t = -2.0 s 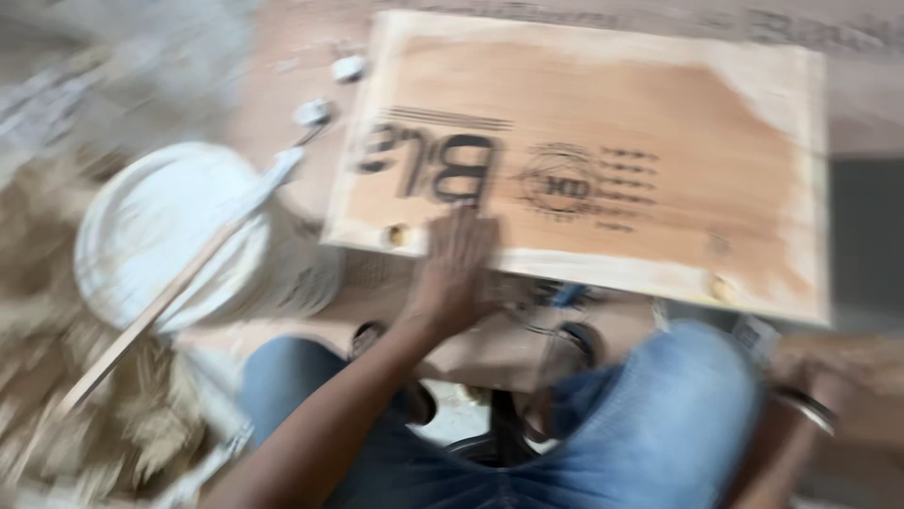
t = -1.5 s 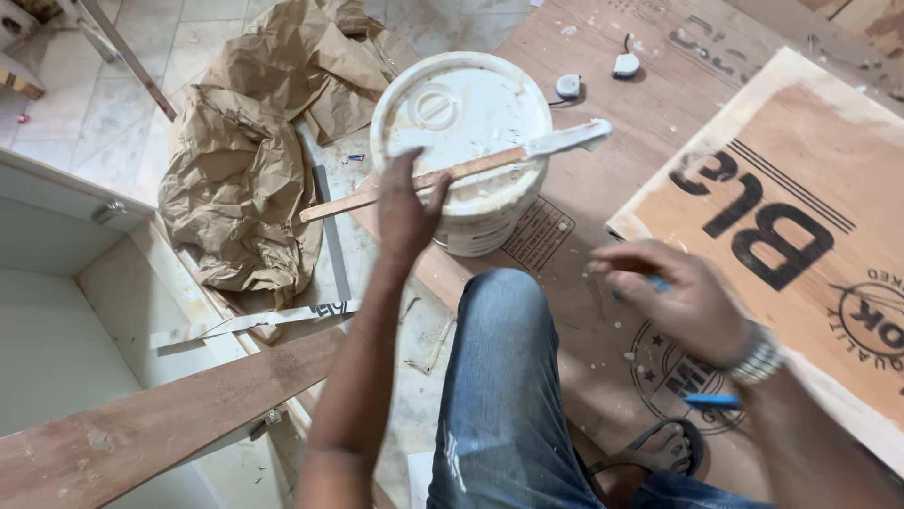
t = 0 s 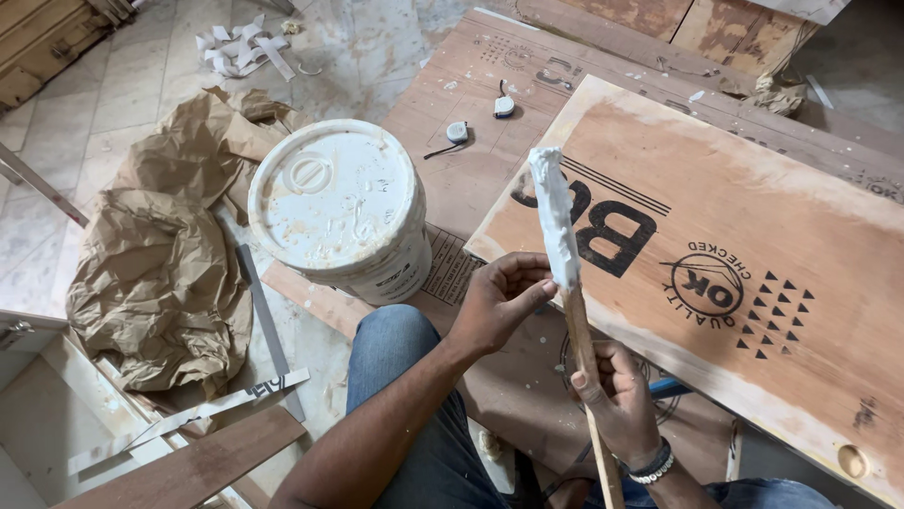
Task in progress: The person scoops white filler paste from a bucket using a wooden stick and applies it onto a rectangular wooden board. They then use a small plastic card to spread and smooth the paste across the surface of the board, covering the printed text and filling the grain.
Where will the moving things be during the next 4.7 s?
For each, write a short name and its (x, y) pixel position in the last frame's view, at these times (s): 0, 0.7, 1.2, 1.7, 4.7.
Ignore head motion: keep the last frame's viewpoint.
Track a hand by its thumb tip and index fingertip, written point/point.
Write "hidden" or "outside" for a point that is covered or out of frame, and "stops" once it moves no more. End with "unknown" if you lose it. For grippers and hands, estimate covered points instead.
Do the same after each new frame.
wooden stick with paste-coated tip: (579, 332) (585, 317) (604, 294) (579, 246) (570, 278)
round white bucket lid: (332, 191) (348, 186) (333, 141) (208, 273) outside
left hand: (551, 288)/(554, 267) (383, 270)/(371, 241) (349, 175)/(329, 153) (21, 331)/(44, 324) outside
right hand: (576, 374)/(578, 358) (582, 351)/(567, 328) (634, 381)/(623, 359) (623, 360)/(616, 341) (601, 356)/(596, 333)

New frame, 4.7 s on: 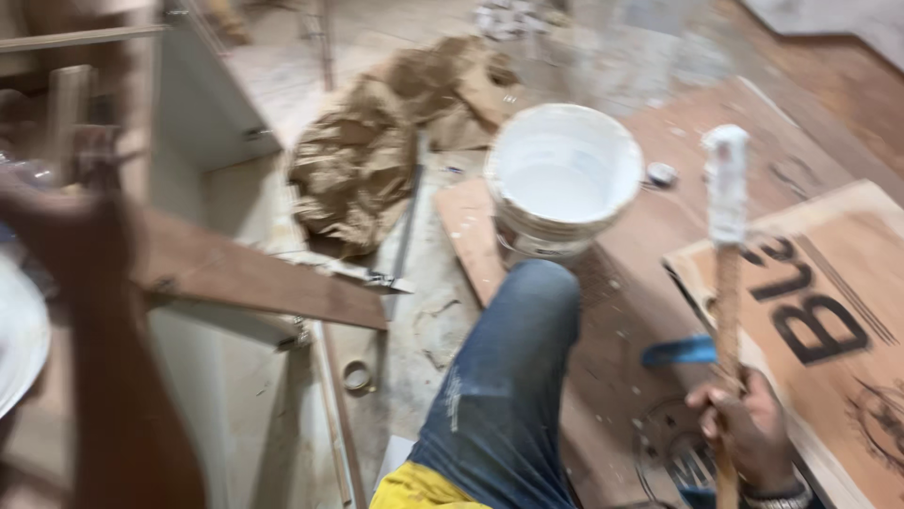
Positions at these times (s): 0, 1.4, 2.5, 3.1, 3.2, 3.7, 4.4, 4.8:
wooden stick with paste-coated tip: (726, 318) (588, 235) (585, 211) (608, 180) (610, 184) (771, 247) (768, 461) (784, 471)
left hand: (188, 99)/(131, 85) (672, 434)/(650, 411) (617, 345)/(607, 335) (621, 330)/(608, 312) (622, 334)/(609, 312) (680, 412)/(682, 399) outside (682, 504)/outside
right hand: (721, 390)/(722, 373) (607, 256)/(606, 255) (607, 228)/(558, 250) (611, 213)/(592, 216) (613, 215)/(589, 219) (758, 300)/(722, 287) (763, 464)/(727, 448) (790, 481)/(751, 457)

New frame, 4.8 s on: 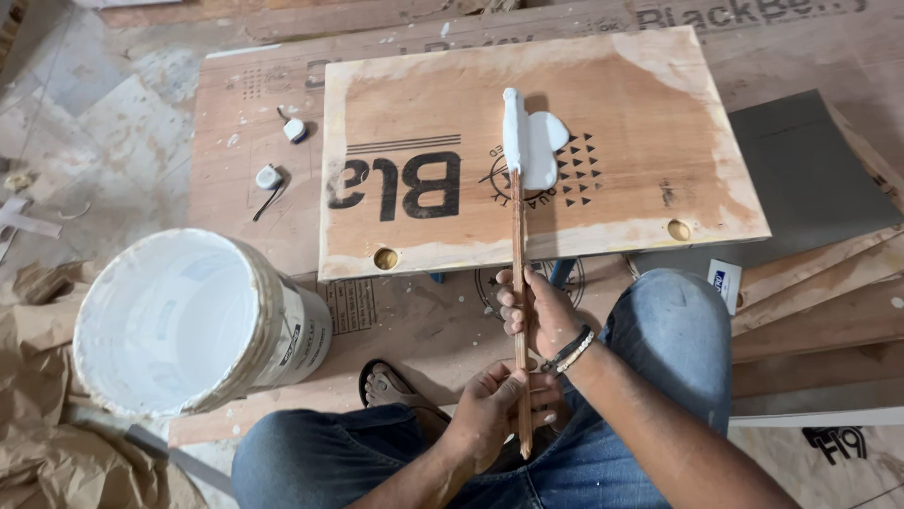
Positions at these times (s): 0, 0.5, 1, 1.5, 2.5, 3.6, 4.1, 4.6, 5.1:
wooden stick with paste-coated tip: (518, 269) (497, 262) (310, 196) (279, 290) (254, 284) (185, 275) (175, 270) (201, 262) (476, 273)
left hand: (518, 370)/(535, 370) (517, 376)/(504, 366) (472, 368)/(447, 335) (453, 323)/(432, 286) (386, 318)/(372, 325) (313, 345)/(275, 338) (321, 345)/(314, 333) (323, 346)/(317, 334) (489, 335)/(518, 358)
right hand: (528, 265)/(505, 283) (496, 258)/(484, 282) (375, 212)/(377, 196) (258, 294)/(266, 287) (271, 277)/(273, 325) (214, 295)/(220, 308) (202, 278)/(201, 327) (229, 255)/(224, 304) (480, 258)/(458, 279)

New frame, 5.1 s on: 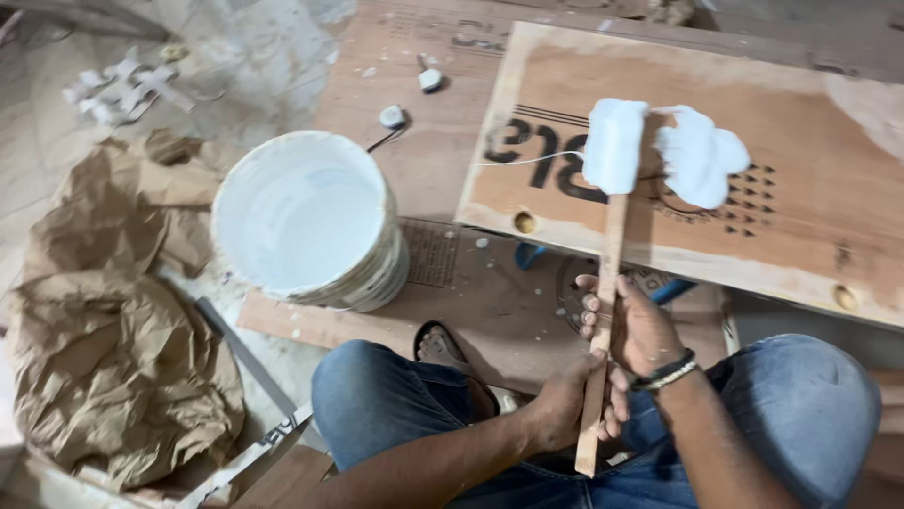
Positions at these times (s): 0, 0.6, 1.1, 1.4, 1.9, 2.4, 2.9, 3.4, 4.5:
wooden stick with paste-coated tip: (607, 283) (636, 305) (704, 320) (745, 337) (733, 330) (762, 368) (443, 188) (419, 254) (561, 216)
left hand: (597, 348)/(623, 382) (624, 385)/(655, 435) (704, 392)/(726, 435) (745, 417)/(758, 458) (716, 398)/(748, 441) (741, 427)/(740, 464) (665, 440)/(646, 380) (625, 456)/(611, 390) (600, 495)/(594, 440)
right hand: (619, 269)/(583, 282) (633, 313)/(618, 315) (714, 313)/(702, 322) (741, 336)/(735, 338) (752, 321)/(735, 341) (778, 353)/(754, 364) (449, 208)/(449, 188) (398, 268)/(406, 261) (586, 287)/(550, 280)

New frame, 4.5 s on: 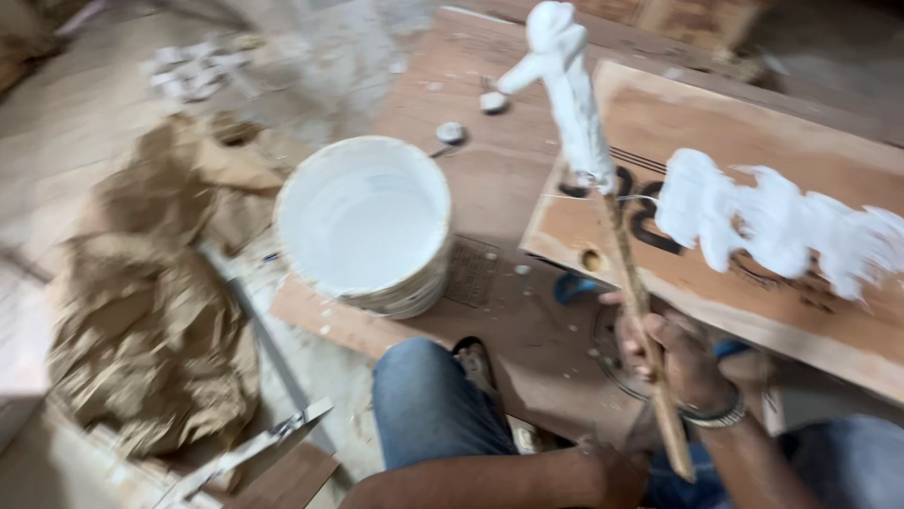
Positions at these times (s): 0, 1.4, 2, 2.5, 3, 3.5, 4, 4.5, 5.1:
wooden stick with paste-coated tip: (621, 247) (712, 388) (436, 258) (366, 241) (353, 264) stops
small white plastic card with blue logo: outside outside outside outside outside (841, 451) outside (793, 434) (735, 247)
rectangular printed plywood board with two holes: (763, 226) (763, 226) (763, 226) (763, 226) (763, 226) (763, 226) (763, 226) (763, 226) (719, 242)
left hand: outside/(628, 475) outside/(639, 491) (595, 506)/(581, 474) outside/(588, 491) (626, 462)/(611, 423) (621, 426)/(608, 398) (766, 478)/(729, 468) (819, 435)/(785, 439) (602, 301)/(605, 311)
right hand: (656, 318)/(615, 307) (719, 373)/(679, 399) (443, 280)/(442, 261) (439, 338)/(438, 294) outside (835, 460)/(887, 476) outside (830, 455)/(806, 433) (784, 266)/(767, 249)

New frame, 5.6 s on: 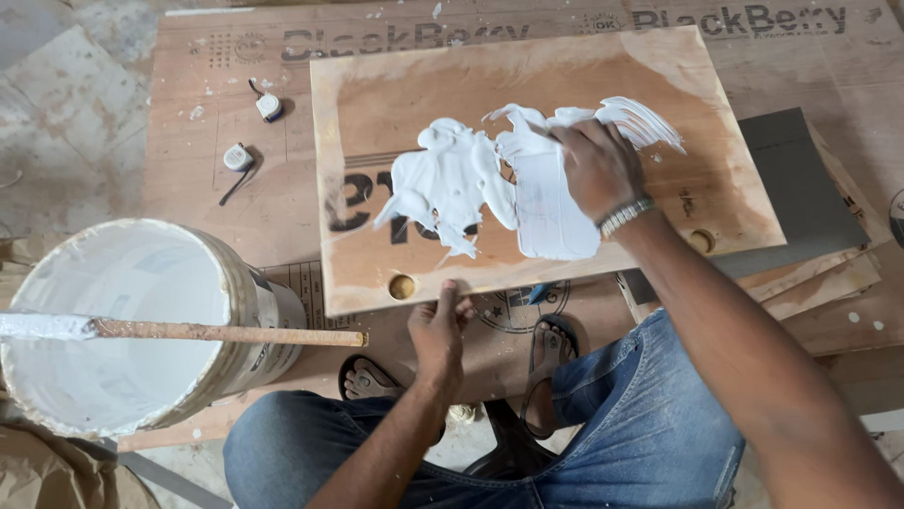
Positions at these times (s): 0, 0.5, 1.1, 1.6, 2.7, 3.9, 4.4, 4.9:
small white plastic card with blue logo: (551, 137) (542, 195) (518, 155) (522, 168) (489, 188) (485, 127) (492, 139) (511, 141)
rectangular printed plywood board with two holes: (530, 167) (508, 147) (484, 148) (487, 139) (501, 152) (513, 150) (515, 147) (505, 143)
left hand: (445, 285)/(457, 289) (404, 258)/(414, 266) (390, 229)/(403, 235) (400, 199)/(412, 207) (360, 183)/(368, 183) (325, 166)/(340, 175) (358, 162)/(375, 162) (381, 187)/(400, 188)
right hand: (567, 157)/(552, 140) (568, 200)/(542, 193) (541, 170)/(514, 161) (551, 188)/(524, 176) (509, 197)/(486, 182) (481, 154)/(476, 137) (502, 163)/(485, 143) (521, 167)/(499, 149)

